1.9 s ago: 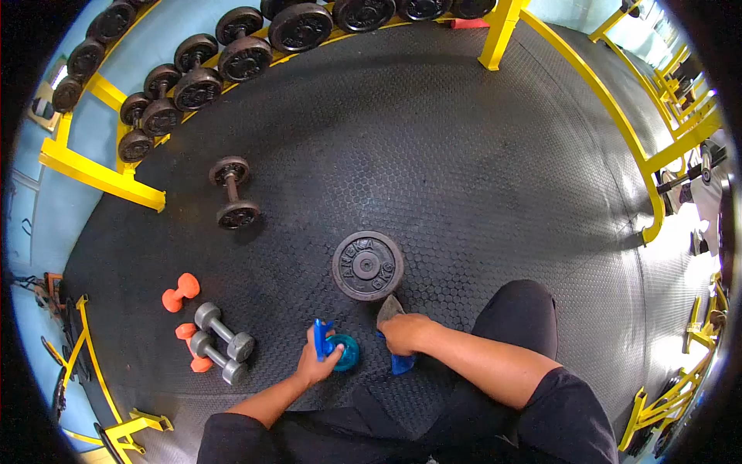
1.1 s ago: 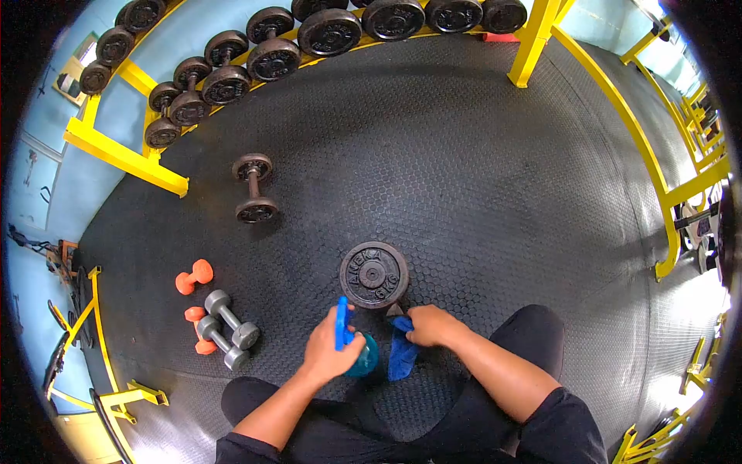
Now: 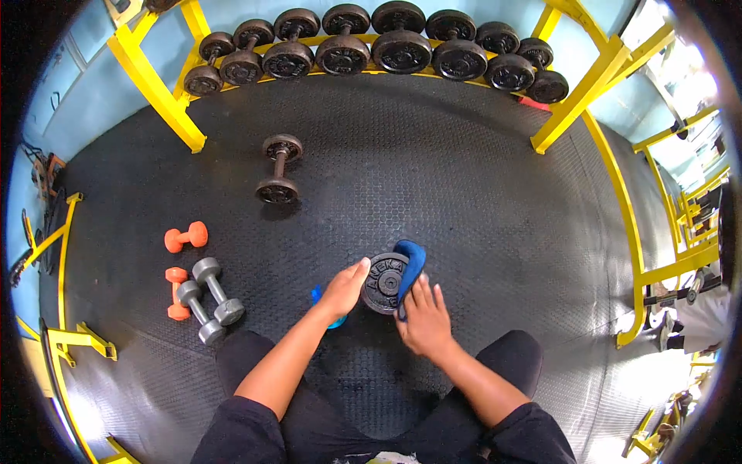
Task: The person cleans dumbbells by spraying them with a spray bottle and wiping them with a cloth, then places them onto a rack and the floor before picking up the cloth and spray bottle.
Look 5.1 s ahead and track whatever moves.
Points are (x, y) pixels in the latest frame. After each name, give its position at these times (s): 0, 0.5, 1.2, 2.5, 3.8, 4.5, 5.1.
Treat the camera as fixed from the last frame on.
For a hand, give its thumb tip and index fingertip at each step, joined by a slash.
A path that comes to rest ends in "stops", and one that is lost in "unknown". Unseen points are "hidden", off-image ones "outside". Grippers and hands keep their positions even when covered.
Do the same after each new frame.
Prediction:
blue and gray cloth: (409, 269) (389, 267) (388, 279) (399, 292) (453, 324) (480, 321) (451, 287)
black 6 kg plate dumbbell: (388, 285) (374, 286) (387, 289) (390, 284) (397, 280) (441, 266) (440, 264)
left hand: (367, 262)/(368, 260) (339, 242)/(358, 261) (344, 237)/(372, 257) (322, 224)/(348, 238) (377, 301)/(372, 296) (489, 266)/(468, 259) (414, 300)/(412, 274)
right hand: (398, 314)/(410, 286) (362, 305)/(364, 269) (395, 335)/(397, 298) (399, 259)/(410, 246) (439, 322)/(445, 323) (458, 342)/(453, 343) (454, 277)/(449, 277)

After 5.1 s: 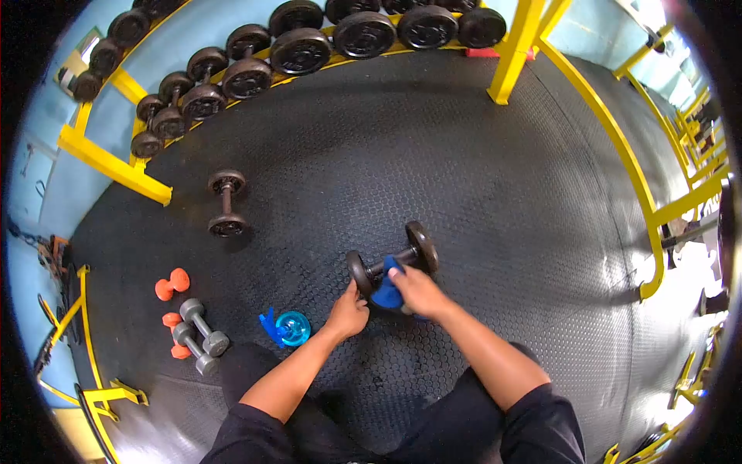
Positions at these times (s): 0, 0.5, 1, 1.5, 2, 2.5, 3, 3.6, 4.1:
blue and gray cloth: (391, 289) (372, 268) (395, 304) (421, 294) (345, 319) (363, 305) (354, 322) (409, 287) (432, 260)
black 6 kg plate dumbbell: (393, 260) (387, 259) (388, 262) (386, 266) (377, 289) (379, 286) (375, 284) (356, 284) (369, 284)
left hand: (365, 306)/(359, 279) (360, 303)/(361, 287) (375, 283)/(358, 269) (368, 288)/(343, 257) (326, 270)/(341, 276) (327, 266)/(344, 273) (325, 262)/(335, 258) stops
right hand: (387, 279)/(392, 277) (335, 250)/(347, 252) (383, 309)/(387, 288) (438, 289)/(423, 284) (339, 267)/(344, 271) (337, 271)/(348, 264) (355, 298)/(356, 292) (382, 292)/(388, 260) (391, 297)/(394, 267)

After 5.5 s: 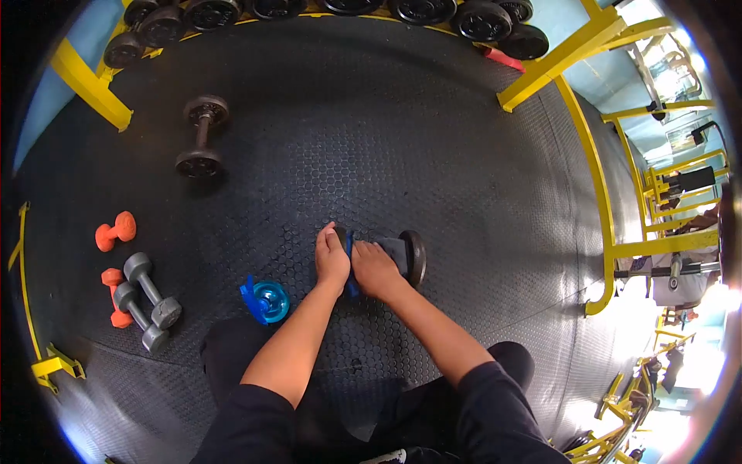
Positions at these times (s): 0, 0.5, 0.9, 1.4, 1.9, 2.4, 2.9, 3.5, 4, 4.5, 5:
blue and gray cloth: (381, 256) (374, 253) (364, 263) (358, 359) stops
black 6 kg plate dumbbell: (380, 258) (377, 257) (377, 257) (376, 285) (372, 303) (376, 428) hidden hidden hidden hidden outside
left hand: (330, 229)/(333, 224) (328, 230)/(333, 224) (331, 230)/(334, 224) (332, 283)/(319, 262) (301, 387)/(290, 352) (233, 461)/(232, 437) unknown
right hand: (356, 266)/(351, 244) (381, 258)/(383, 251) (361, 288)/(359, 261) (369, 303)/(372, 278) (354, 324)/(360, 313) (360, 440)/(373, 425) unknown

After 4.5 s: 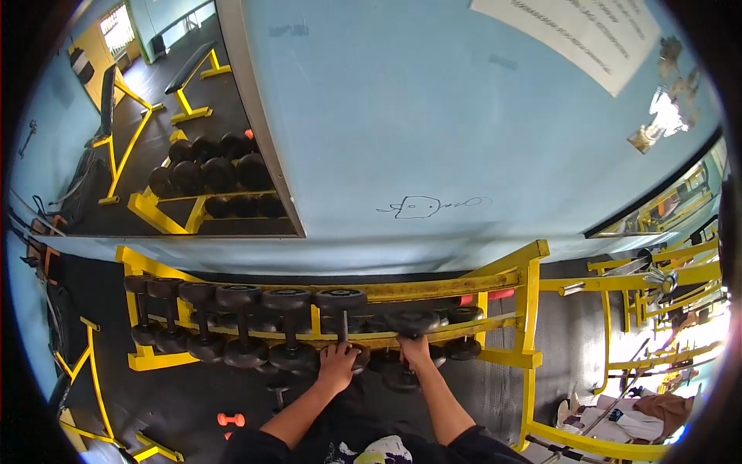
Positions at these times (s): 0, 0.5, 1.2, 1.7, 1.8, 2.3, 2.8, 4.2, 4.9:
black 6 kg plate dumbbell: (410, 346) (395, 327) (395, 324) (393, 328) (393, 328) (393, 328) (393, 328) hidden hidden
smaller black plate dumbbell: (279, 398) (279, 398) (279, 398) (279, 398) (279, 398) (279, 398) (279, 398) (281, 402) (289, 457)
left hand: (351, 371)/(357, 351) (350, 367)/(357, 352) (354, 385)/(352, 365) outside outside outside outside (288, 419)/(284, 414) (287, 460)/(286, 455)
right hand: (398, 335)/(399, 335) (384, 315)/(388, 320) (393, 366)/(406, 344) (424, 453)/(428, 445) (438, 457)/(439, 450) outside outside outside outside

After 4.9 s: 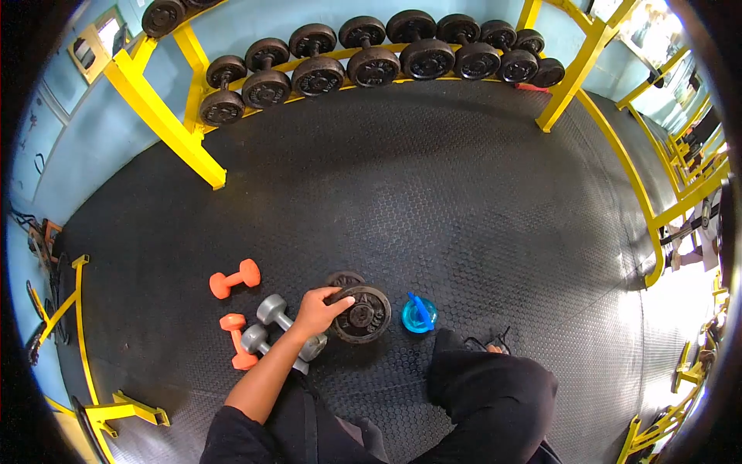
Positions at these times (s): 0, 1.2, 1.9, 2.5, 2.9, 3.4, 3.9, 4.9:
blue spray bottle: (419, 313) (421, 303) (381, 353) (414, 333) (406, 335) stops
blue and gray cloth: (485, 345) (481, 252) (448, 238) (437, 244) (423, 236) (348, 288) (320, 289) (321, 292)
smaller black plate dumbbell: (356, 307) (335, 296) (335, 296) (335, 296) (335, 296) (335, 296) (328, 295) (310, 310)
left hand: (354, 302)/(348, 295) (428, 303)/(400, 283) (381, 348)/(356, 331) (420, 340)/(410, 315) (393, 359)/(388, 324) (303, 308)/(312, 301) (309, 308)/(314, 299) (264, 312)/(308, 298)
right hand: (484, 360)/(490, 350) (505, 255)/(497, 234) (467, 234)/(460, 218) (450, 241)/(450, 222) (456, 227)/(449, 206) (358, 288)/(357, 265) (317, 304)/(318, 271) (309, 330)/(296, 301)

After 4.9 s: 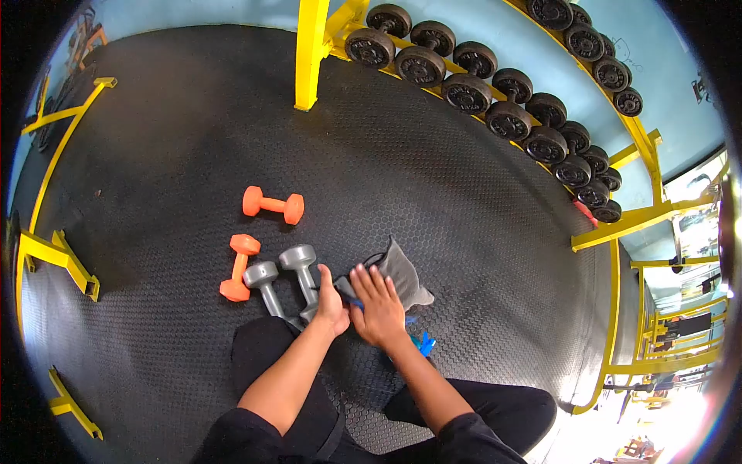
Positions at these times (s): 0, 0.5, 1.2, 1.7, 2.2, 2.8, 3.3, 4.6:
blue and gray cloth: (392, 280) (375, 294) (402, 273) (426, 283) (463, 303) (462, 312) (465, 316) (582, 308)
smaller black plate dumbbell: (364, 288) (366, 293) (364, 290) (385, 284) (411, 280) (433, 264) (446, 271) (418, 267)
left hand: (318, 264)/(363, 274) (320, 269)/(361, 281) (299, 269)/(312, 264) (352, 284)/(344, 274) (388, 283)/(384, 274) (454, 234)/(442, 224) (421, 303)/(422, 286) (413, 368)/(432, 326)
right hand: (356, 306)/(359, 272) (369, 258)/(378, 257) (345, 259)/(365, 263) (447, 320)/(447, 309) (477, 316)/(474, 321) (459, 349)/(463, 340) (479, 344)/(471, 344) (608, 308)/(593, 309)

